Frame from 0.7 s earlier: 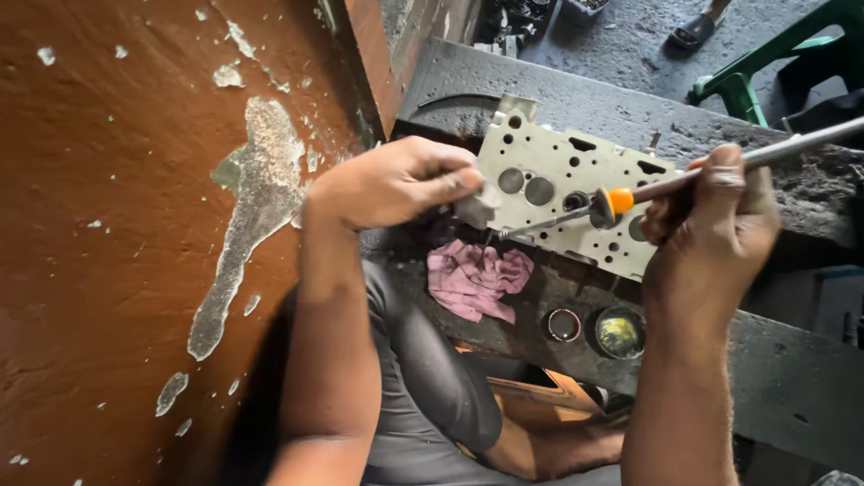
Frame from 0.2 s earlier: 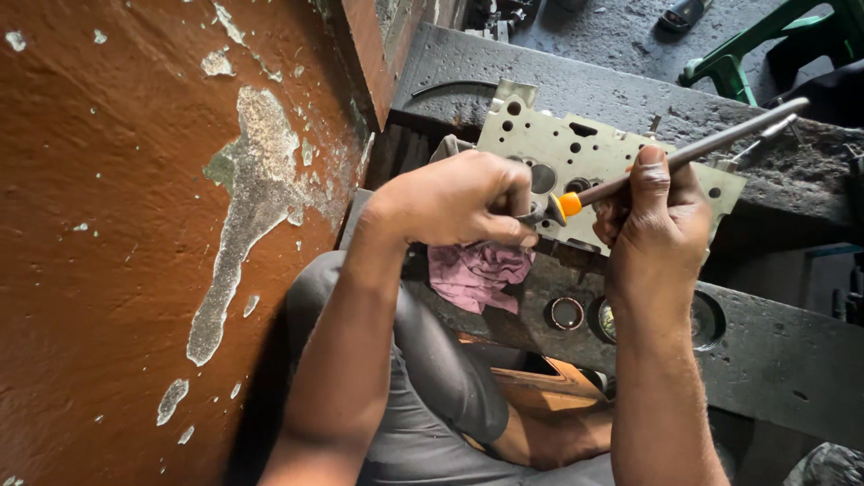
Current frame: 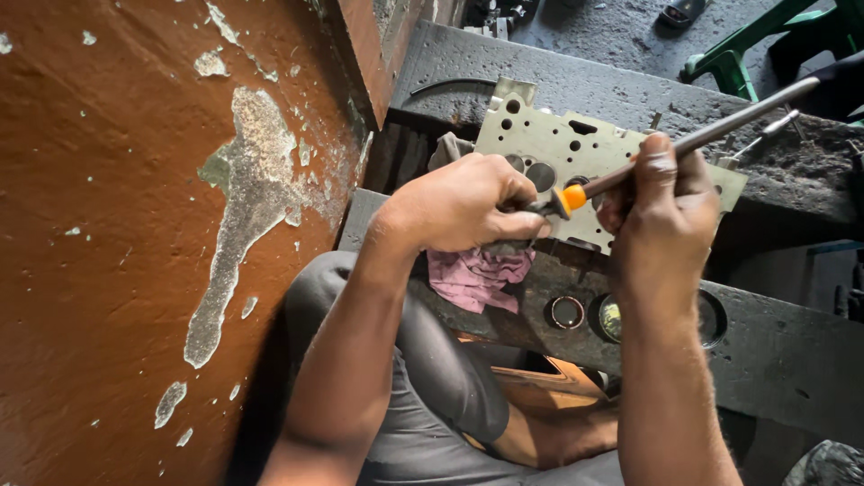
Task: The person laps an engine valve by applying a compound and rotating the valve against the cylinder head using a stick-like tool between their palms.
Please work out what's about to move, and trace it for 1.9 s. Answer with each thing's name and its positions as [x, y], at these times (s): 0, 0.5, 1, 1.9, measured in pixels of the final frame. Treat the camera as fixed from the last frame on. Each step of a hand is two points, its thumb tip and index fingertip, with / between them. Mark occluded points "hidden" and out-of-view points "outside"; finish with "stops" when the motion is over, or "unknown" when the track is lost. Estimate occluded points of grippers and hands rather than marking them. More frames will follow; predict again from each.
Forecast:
lapping stick with orange suction cup: [689, 143] [721, 176] [621, 220] [484, 281]
metal engine valve: [536, 208] [522, 186] [519, 136] [501, 190]
dirty grey rag: [502, 243] [455, 227] [438, 231] [545, 252]
left hand: [542, 230]/[529, 215] [496, 204]/[483, 202] [440, 127]/[436, 177] [521, 229]/[528, 202]
right hand: [663, 134]/[641, 166] [612, 183]/[613, 196] [502, 283]/[504, 232] [568, 277]/[557, 252]

